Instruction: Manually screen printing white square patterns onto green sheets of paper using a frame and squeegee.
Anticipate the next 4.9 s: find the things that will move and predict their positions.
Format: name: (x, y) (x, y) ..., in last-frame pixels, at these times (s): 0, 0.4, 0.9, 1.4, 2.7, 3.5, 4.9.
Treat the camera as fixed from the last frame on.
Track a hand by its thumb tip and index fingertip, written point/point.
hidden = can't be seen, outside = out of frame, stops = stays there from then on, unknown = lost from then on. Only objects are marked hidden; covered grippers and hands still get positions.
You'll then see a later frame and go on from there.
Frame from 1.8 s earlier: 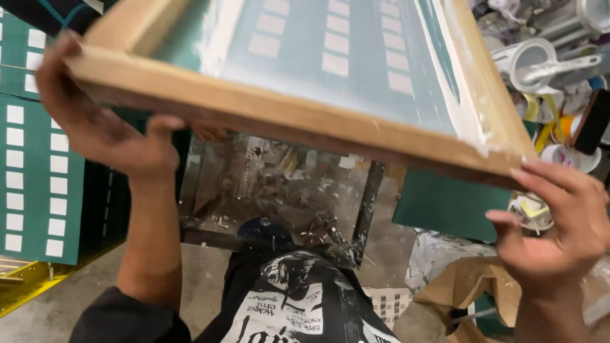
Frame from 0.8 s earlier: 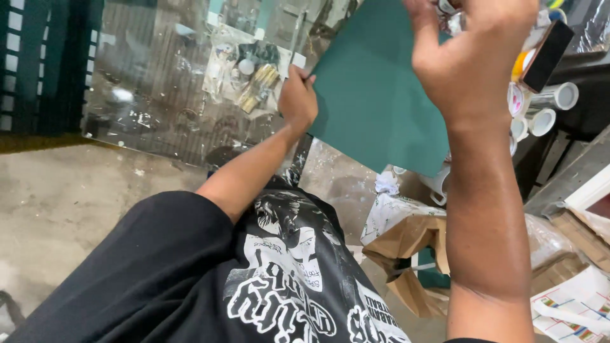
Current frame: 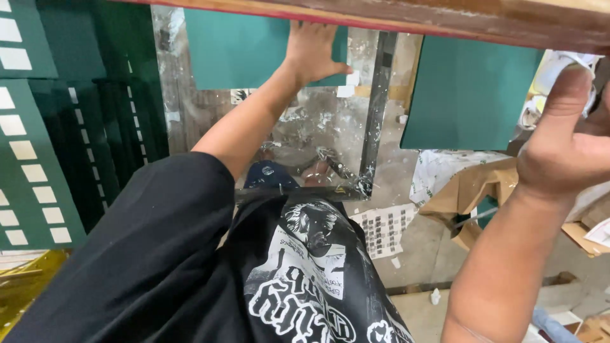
wooden screen printing frame: (410, 17) (389, 20) outside (254, 4) outside (311, 10) outside
green paper sheet: (262, 48) (258, 46) (250, 34) hidden hidden hidden hidden
left hand: (348, 65)/(327, 9) (338, 83)/(341, 26) (322, 82)/(345, 2) (155, 110)/(63, 39) (209, 88)/(167, 64) (230, 94)/(166, 72) (187, 66)/(121, 35)
right hand: (565, 75)/(577, 60) (560, 68)/(602, 40) (522, 49)/(592, 16) (382, 127)/(387, 112) unknown

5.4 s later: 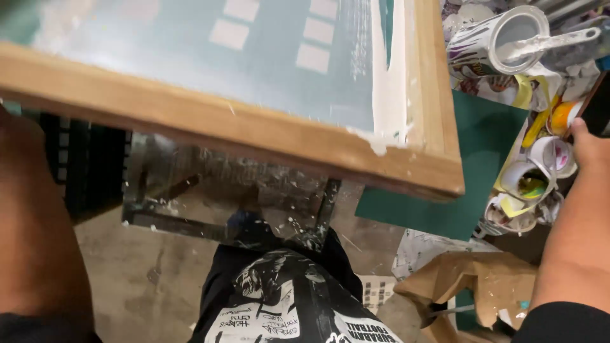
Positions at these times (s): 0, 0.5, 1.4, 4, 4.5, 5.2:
wooden screen printing frame: (248, 76) (364, 64) (364, 64) outside outside (297, 64)
ink-covered squeegee: hidden hidden hidden hidden outside (326, 87)
green paper sheet: (462, 167) (462, 167) (379, 135) hidden hidden hidden
left hand: (140, 116)/(60, 77) (238, 140)/(207, 115) (289, 120)/(276, 125) (211, 145)/(146, 99) (233, 148)/(189, 118) (232, 148)/(196, 126)
right hand: (575, 120)/(604, 132) (565, 93)/(574, 93) (572, 75)/(580, 83) unknown

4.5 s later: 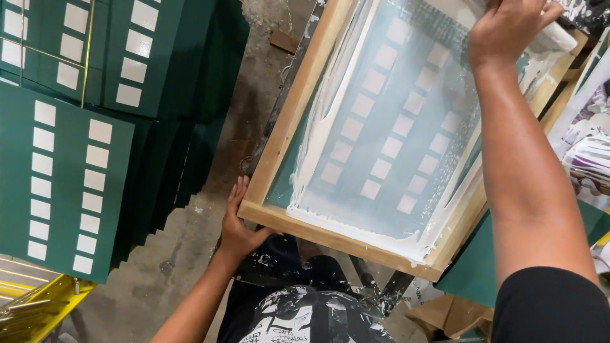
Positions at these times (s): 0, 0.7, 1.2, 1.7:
wooden screen printing frame: (396, 124) (383, 206) (377, 234) (378, 215)
ink-covered squeegee: (515, 17) (388, 193) (365, 232) (416, 166)
left hand: (278, 223)/(245, 187) (275, 216)/(248, 192) (288, 214)/(247, 189) (278, 221)/(251, 203)
right hand: (492, 9)/(486, 3) (392, 196)/(392, 185) (354, 240)/(368, 226) (407, 170)/(424, 160)

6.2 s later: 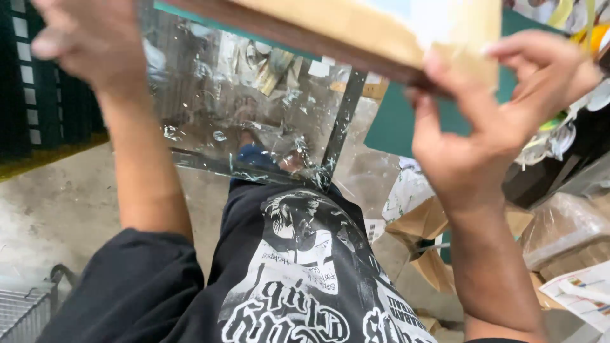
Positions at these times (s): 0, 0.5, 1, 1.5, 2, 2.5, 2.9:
wooden screen printing frame: (362, 29) outside outside outside (328, 15) (329, 23) outside
ink-covered squeegee: hidden hidden outside outside (338, 62) (336, 61) outside
left hand: (165, 21)/(155, 1) (208, 88)/(132, 31) (232, 103)/(190, 66) (229, 103)/(193, 74) (240, 95)/(193, 65) (243, 92)/(194, 66) (234, 101)/(195, 77)
right hand: (444, 98)/(445, 62) outside outside outside (342, 76)/(338, 55) (321, 76)/(331, 49) outside

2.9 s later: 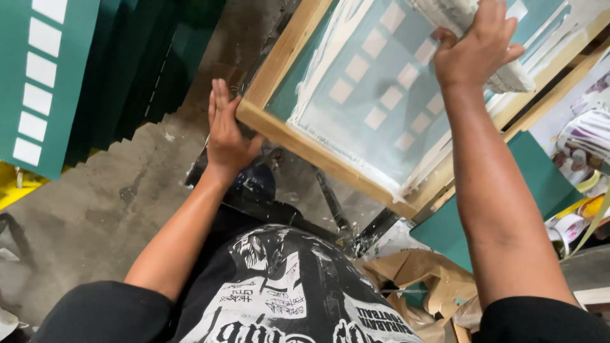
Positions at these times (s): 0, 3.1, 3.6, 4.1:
wooden screen printing frame: (400, 76) hidden hidden (478, 255)
green paper sheet: (529, 186) (279, 78) (271, 77) (276, 73)
left hand: (265, 129)/(237, 97) (341, 150)/(359, 95) (329, 154)/(357, 107) (304, 65)/(302, 62)

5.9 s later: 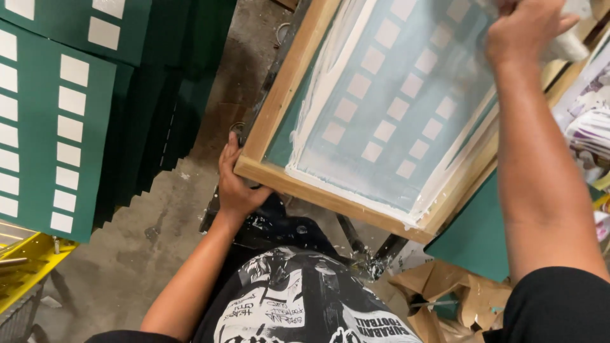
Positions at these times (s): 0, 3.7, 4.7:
wooden screen printing frame: (396, 95) outside (375, 211)
green paper sheet: (477, 238) (448, 242) hidden
left hand: (279, 182)/(242, 151) (390, 196)/(382, 194) (364, 164)/(370, 148)
right hand: (508, 7)/(504, 8) outside outside

